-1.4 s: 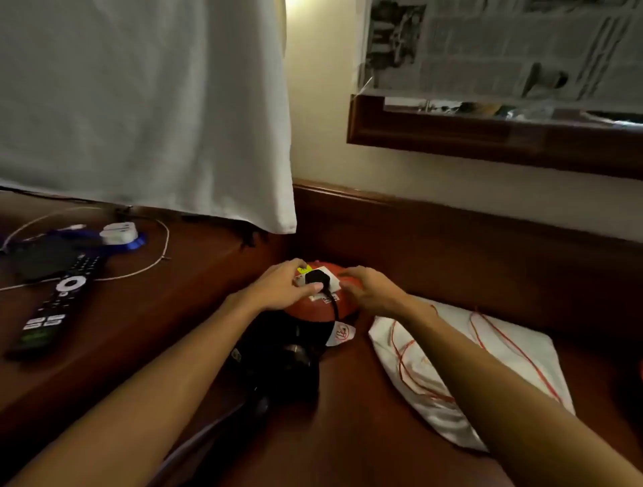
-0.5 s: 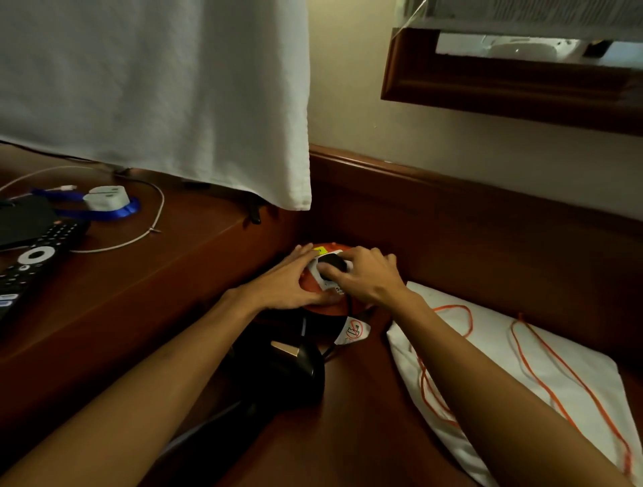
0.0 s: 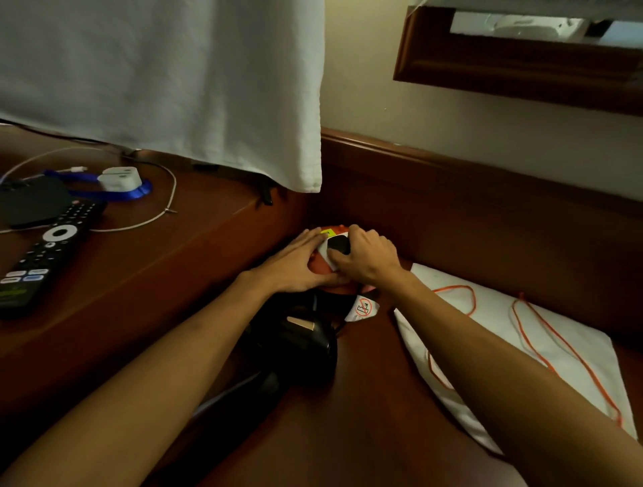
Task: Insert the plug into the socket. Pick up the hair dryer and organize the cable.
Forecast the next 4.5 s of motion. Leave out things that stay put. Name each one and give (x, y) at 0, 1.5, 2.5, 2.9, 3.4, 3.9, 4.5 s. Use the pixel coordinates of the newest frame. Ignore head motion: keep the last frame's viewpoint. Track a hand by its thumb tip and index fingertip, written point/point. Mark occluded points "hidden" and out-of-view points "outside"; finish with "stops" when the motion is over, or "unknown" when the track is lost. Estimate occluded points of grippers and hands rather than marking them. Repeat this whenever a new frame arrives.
black hair dryer with cord and plug: (293, 348) (287, 351) (413, 245) (514, 232) (496, 227) (486, 249) (442, 420)
left hand: (346, 280)/(325, 231) (299, 401)/(272, 322) (378, 279)/(395, 285) (446, 272)/(484, 284) (534, 316)/(515, 304) outside (593, 481)/(590, 456)
right hand: (332, 246)/(349, 240) (360, 336)/(373, 317) (374, 408)/(364, 391) (452, 399)/(418, 377) (522, 423)/(581, 419) (601, 354)/(593, 310) outside/(614, 418)

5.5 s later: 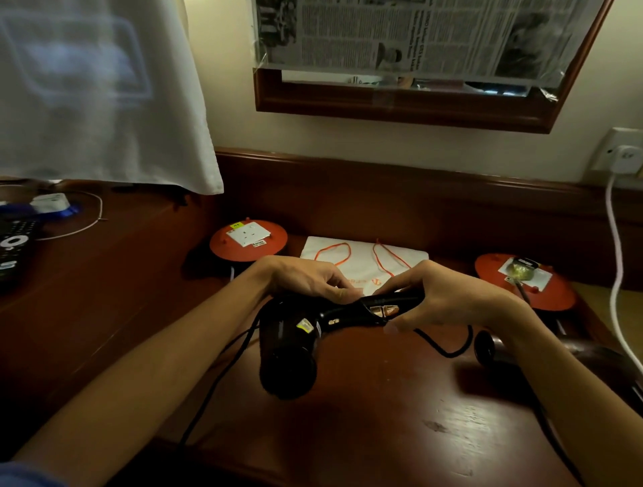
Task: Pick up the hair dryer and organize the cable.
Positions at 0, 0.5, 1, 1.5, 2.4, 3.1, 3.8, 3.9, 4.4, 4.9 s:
black hair dryer with cord and plug: (301, 331) (324, 298) (332, 262) (318, 317) (316, 345) (300, 367) (286, 364) (275, 351) (285, 317) (291, 376)
left hand: (362, 289)/(356, 317) (358, 242)/(363, 271) (342, 200)/(340, 229) (358, 248)/(363, 277) (372, 265)/(378, 308) (379, 340)/(375, 332) (356, 337)/(351, 330) (347, 326)/(349, 325) (337, 286)/(360, 272) (364, 348)/(369, 323)
right hand: (385, 329)/(371, 307) (380, 305)/(382, 320) (302, 346)/(284, 352) (386, 293)/(379, 305) (404, 274)/(389, 278) (401, 315)/(426, 328) (428, 321)/(411, 337) (421, 295)/(436, 307) (372, 349)/(380, 374) (371, 320)/(388, 331)

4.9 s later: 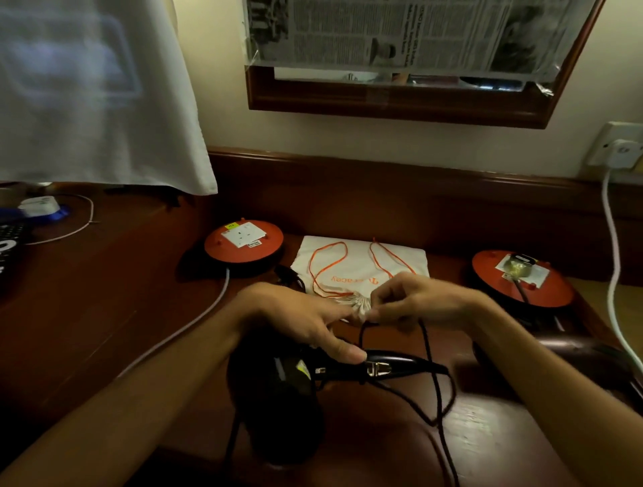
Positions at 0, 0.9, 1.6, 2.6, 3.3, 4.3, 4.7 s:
black hair dryer with cord and plug: (286, 380) (276, 375) (275, 361) (277, 409) (254, 350) (269, 383) (281, 381)
left hand: (360, 350)/(366, 323) (355, 345)/(362, 344) (342, 324)/(352, 321) (352, 386)/(360, 361) (312, 311)/(329, 299) (328, 345)/(337, 343) (347, 335)/(367, 314)
right hand: (368, 321)/(385, 332) (375, 384)/(384, 389) (364, 321)/(355, 326) (374, 343)/(370, 343) (347, 369)/(356, 391) (332, 327)/(327, 321) (353, 346)/(357, 360)

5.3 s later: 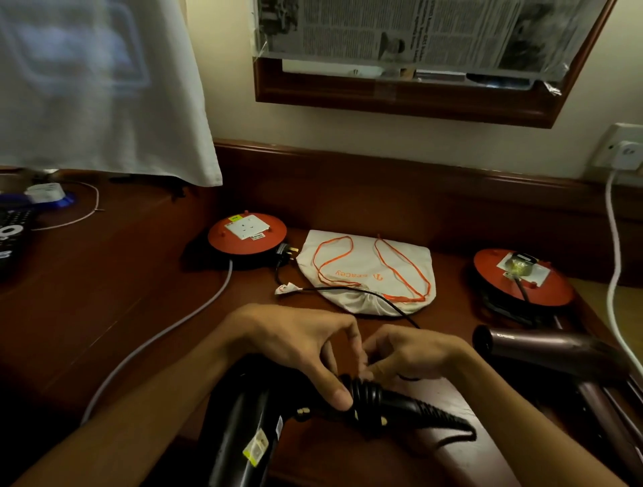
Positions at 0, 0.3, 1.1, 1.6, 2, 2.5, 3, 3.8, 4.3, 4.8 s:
black hair dryer with cord and plug: (263, 414) (265, 409) (267, 378) (283, 423) (289, 407) (260, 380) (247, 416) (256, 358) (252, 418) (264, 397)
left hand: (340, 398)/(360, 356) (342, 393)/(339, 342) (343, 339)/(345, 322) (393, 404)/(379, 365) (374, 362)/(370, 352) (332, 318)/(343, 313) (353, 377)/(344, 361) (324, 295)/(323, 325) (357, 378)/(329, 389) (340, 333)/(352, 329)
right hand: (365, 377)/(364, 382) (338, 344)/(330, 352) (349, 406)/(366, 432) (396, 376)/(396, 380) (389, 354)/(368, 358) (360, 379)/(358, 397) (350, 372)/(369, 372) (335, 336)/(340, 341) (361, 399)/(362, 403) (346, 325)/(348, 338)

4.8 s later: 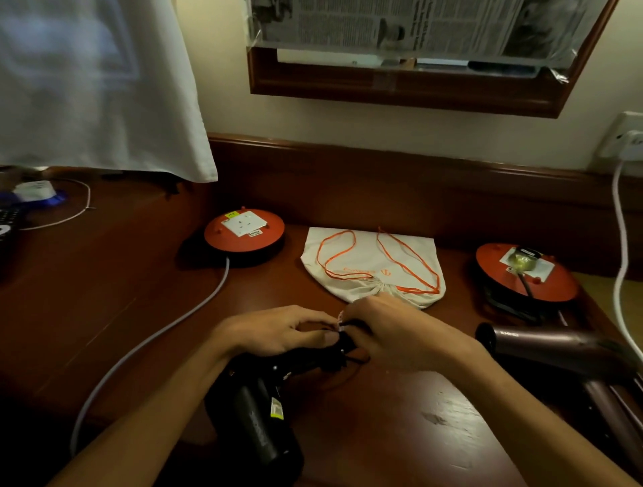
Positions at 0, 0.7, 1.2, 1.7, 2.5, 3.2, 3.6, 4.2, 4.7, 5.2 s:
black hair dryer with cord and plug: (261, 400) (294, 393) (298, 395) (300, 390) (304, 373) (309, 375) (313, 382) (316, 387) (300, 383) (301, 389)
left hand: (339, 334)/(352, 328) (338, 309)/(353, 294) (343, 315)/(353, 292) (345, 311)/(356, 293) (347, 301)/(351, 279) (351, 302)/(353, 283) (363, 310)/(360, 287) (363, 310)/(359, 288) (362, 330)/(359, 312) (340, 352)/(332, 302)
right hand: (345, 325)/(347, 338) (379, 327)/(369, 334) (406, 303)/(392, 334) (375, 317)/(362, 317) (375, 308)/(378, 299) (379, 284)/(398, 272) (388, 300)/(397, 289) (406, 300)/(416, 284) (396, 329)/(402, 317) (354, 338)/(349, 298)

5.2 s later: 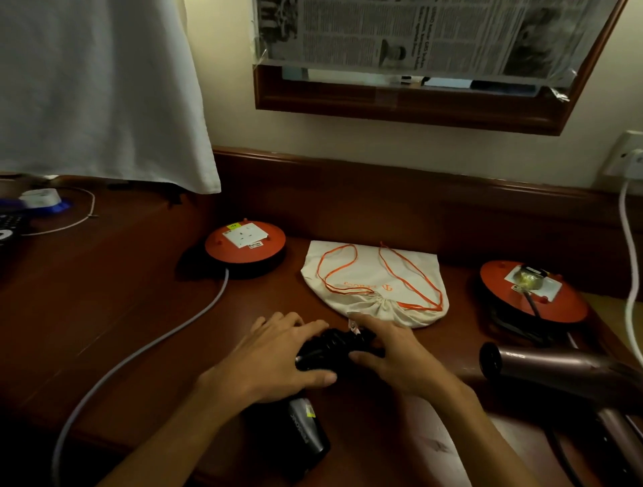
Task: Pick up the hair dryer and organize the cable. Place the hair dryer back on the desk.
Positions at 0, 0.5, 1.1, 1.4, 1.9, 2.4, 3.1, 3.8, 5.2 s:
black hair dryer with cord and plug: (296, 407) (300, 314) (282, 299) (277, 303) (268, 294) (264, 288) (258, 292) stops
left hand: (336, 369)/(331, 316) (278, 327)/(263, 291) (245, 303)/(234, 271) (297, 352)/(265, 305) (243, 348)/(242, 304) (232, 335)/(239, 296) (384, 335)/(399, 298) (543, 307)/(547, 287) (537, 324)/(524, 262)
right hand: (352, 354)/(348, 312) (327, 356)/(350, 356) (272, 332)/(283, 295) (277, 292)/(280, 262) (266, 287)/(284, 266) (256, 279)/(276, 262) (427, 292)/(433, 278) (583, 319)/(585, 305) (517, 257)/(538, 271)

